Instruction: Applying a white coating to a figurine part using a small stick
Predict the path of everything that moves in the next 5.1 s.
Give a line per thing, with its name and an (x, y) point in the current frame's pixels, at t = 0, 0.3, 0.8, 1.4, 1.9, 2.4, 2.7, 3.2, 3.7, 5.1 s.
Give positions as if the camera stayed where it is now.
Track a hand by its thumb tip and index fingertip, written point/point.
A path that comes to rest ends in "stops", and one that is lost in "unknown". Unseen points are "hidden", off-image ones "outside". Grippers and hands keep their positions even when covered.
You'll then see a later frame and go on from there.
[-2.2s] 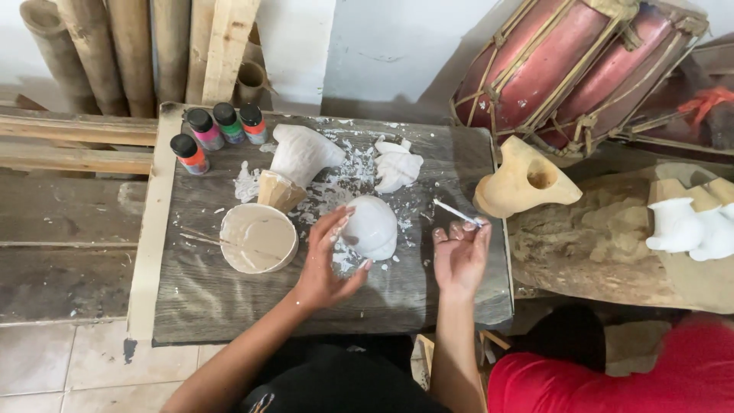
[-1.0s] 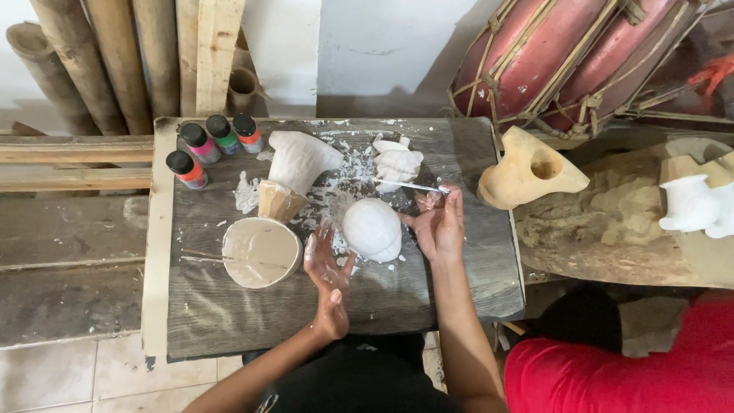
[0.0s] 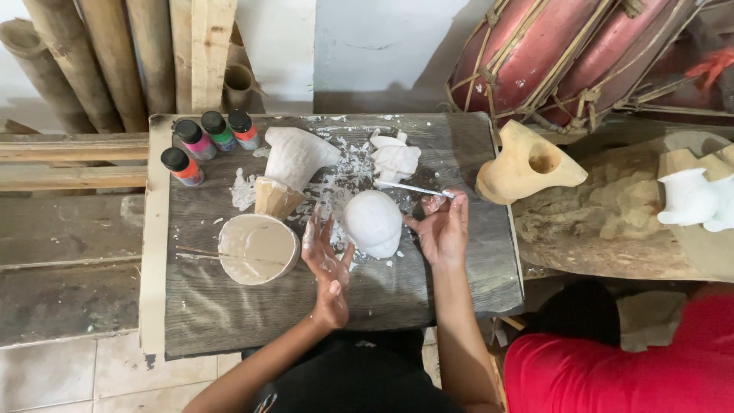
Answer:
small white-coated stick: (415, 189) (430, 199) (456, 218) (457, 226) (476, 237) (473, 236) (470, 228) (402, 228) hidden (421, 255)
round white figurine head: (373, 224) (383, 222) (403, 219) (406, 212) stops
left hand: (343, 285)/(307, 225) (350, 273)/(318, 209) (361, 243)/(343, 184) (361, 214)/(349, 159) (348, 245)/(336, 193) (340, 229)/(336, 184) (342, 208)/(349, 178) (337, 210)/(354, 184) (319, 190)/(298, 219) (328, 202)/(341, 188)
right hand: (462, 198)/(448, 193) (479, 211)/(465, 206) (501, 237)/(489, 230) (503, 255)/(493, 246) (501, 253)/(494, 248) (496, 247)/(487, 249) (496, 244)/(484, 248) (463, 236)/(443, 231) (272, 249)/(259, 250) (447, 265)/(435, 263)

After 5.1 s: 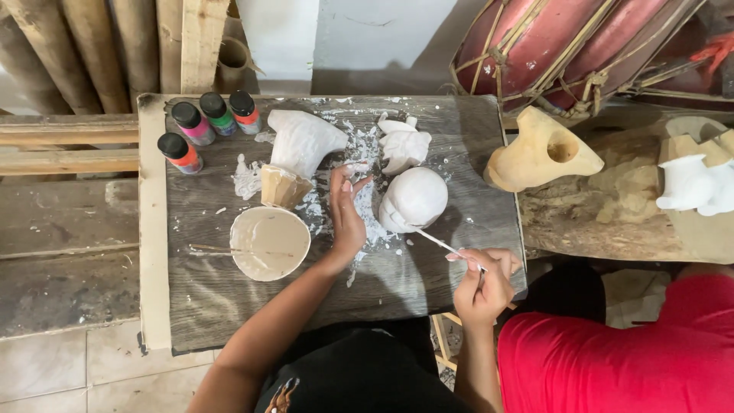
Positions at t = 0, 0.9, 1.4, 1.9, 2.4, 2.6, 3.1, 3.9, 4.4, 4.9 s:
small white-coated stick: (443, 244) (435, 250) (430, 250) (433, 250) (438, 250) (443, 248) (444, 248) (435, 249) (430, 248) (425, 239)
right hand: (470, 254)/(457, 252) (467, 265)/(451, 262) (462, 265)/(445, 262) (467, 265)/(450, 264) (472, 266)/(454, 262) (478, 266)/(460, 262) (478, 268)/(459, 263) (464, 261)/(446, 258) (460, 257)/(441, 256) (455, 250)/(436, 251)

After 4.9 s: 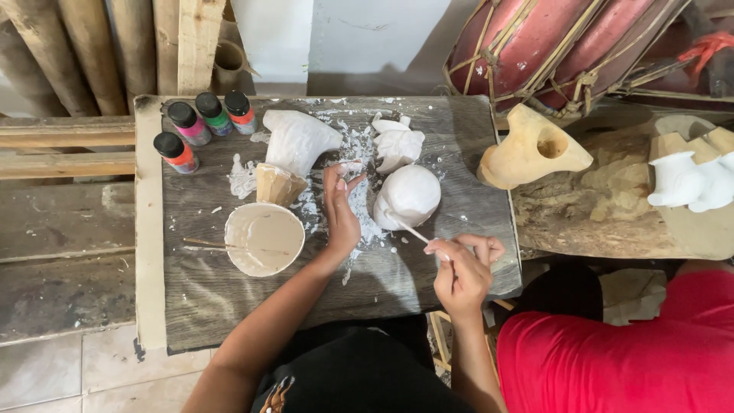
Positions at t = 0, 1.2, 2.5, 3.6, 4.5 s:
small white-coated stick: (417, 235) (441, 248) (436, 248) (442, 244) (419, 239)
right hand: (446, 246)/(428, 247) (474, 271)/(453, 268) (465, 263)/(448, 261) (474, 265)/(455, 261) (445, 253)/(428, 253)

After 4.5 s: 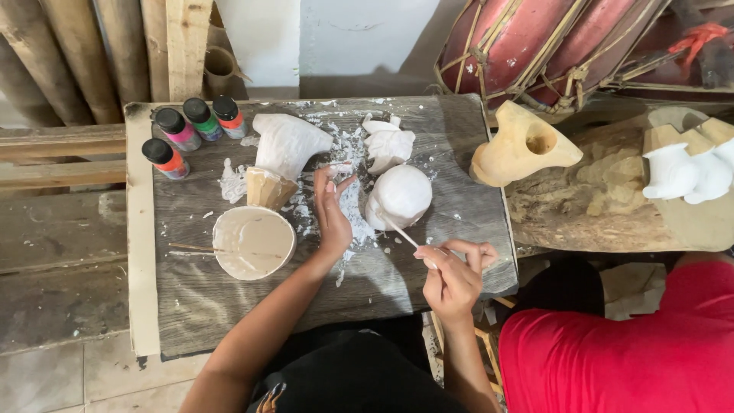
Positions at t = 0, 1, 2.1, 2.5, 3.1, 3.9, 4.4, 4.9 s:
small white-coated stick: (407, 237) (399, 229) (457, 192) (466, 196) (466, 185) (448, 192) (448, 212) (442, 216)
right hand: (434, 251)/(416, 251) (425, 236)/(409, 234) (483, 199)/(475, 205) (484, 201)/(482, 200) (482, 194)/(477, 194) (490, 202)/(477, 198) (506, 226)/(490, 226) (488, 232)/(478, 231)

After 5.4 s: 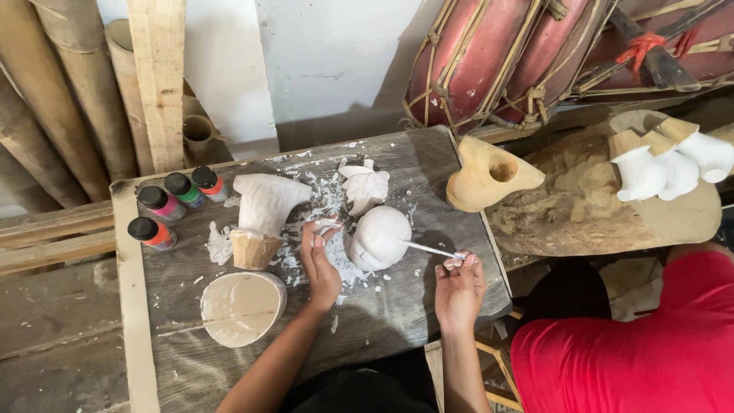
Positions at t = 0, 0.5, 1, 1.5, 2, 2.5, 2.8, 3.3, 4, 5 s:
small white-coated stick: (431, 249) (432, 250) (436, 233) (435, 230) (420, 244) (412, 241) (418, 228) (409, 249) (405, 262) (439, 248)
left hand: (314, 239)/(326, 223) (314, 238)/(327, 223) (312, 237)/(325, 223) (312, 238)/(325, 224) (313, 238)/(325, 221) (312, 240)/(326, 224) (313, 240)/(328, 226) (312, 239)/(327, 224) (311, 237)/(328, 223) (352, 249)/(342, 228)
right hand: (472, 257)/(462, 256) (472, 255)/(462, 257) (479, 247)/(468, 248) (484, 246)/(470, 247) (473, 251)/(455, 253) (465, 253)/(445, 253) (466, 238)/(449, 240) (439, 255)/(424, 255) (439, 274)/(423, 273) (486, 264)/(464, 266)

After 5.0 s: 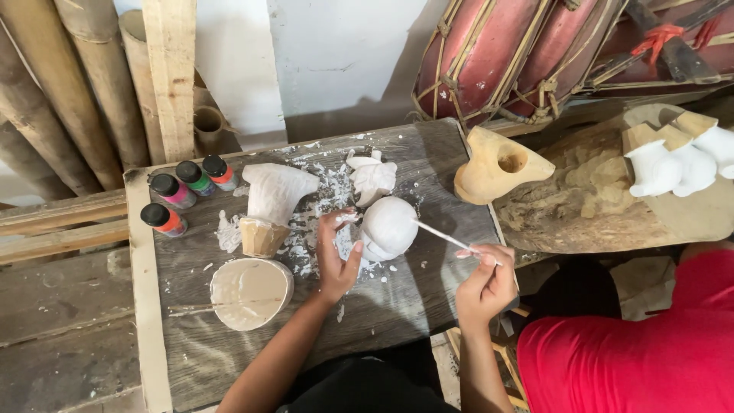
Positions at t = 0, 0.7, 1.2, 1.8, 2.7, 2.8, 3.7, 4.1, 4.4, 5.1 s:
small white-coated stick: (446, 237) (430, 211) (405, 186) (397, 177) (309, 162) (310, 158) (314, 159) (315, 148) (313, 146) (366, 166)
left hand: (359, 238)/(350, 218) (351, 241)/(352, 217) (348, 241)/(348, 217) (357, 242)/(353, 218) (342, 237)/(349, 217) (342, 239)/(349, 218) (339, 238)/(348, 221) (338, 238)/(347, 221) (340, 239)/(348, 221) (331, 236)/(340, 218)
right hand: (493, 254)/(472, 256) (454, 204)/(439, 215) (424, 160)/(417, 179) (409, 148)/(406, 170) (320, 136)/(313, 141) (320, 137)/(314, 143) (321, 132)/(316, 136) (339, 119)/(327, 121) (340, 115)/(325, 119) (413, 142)/(395, 151)

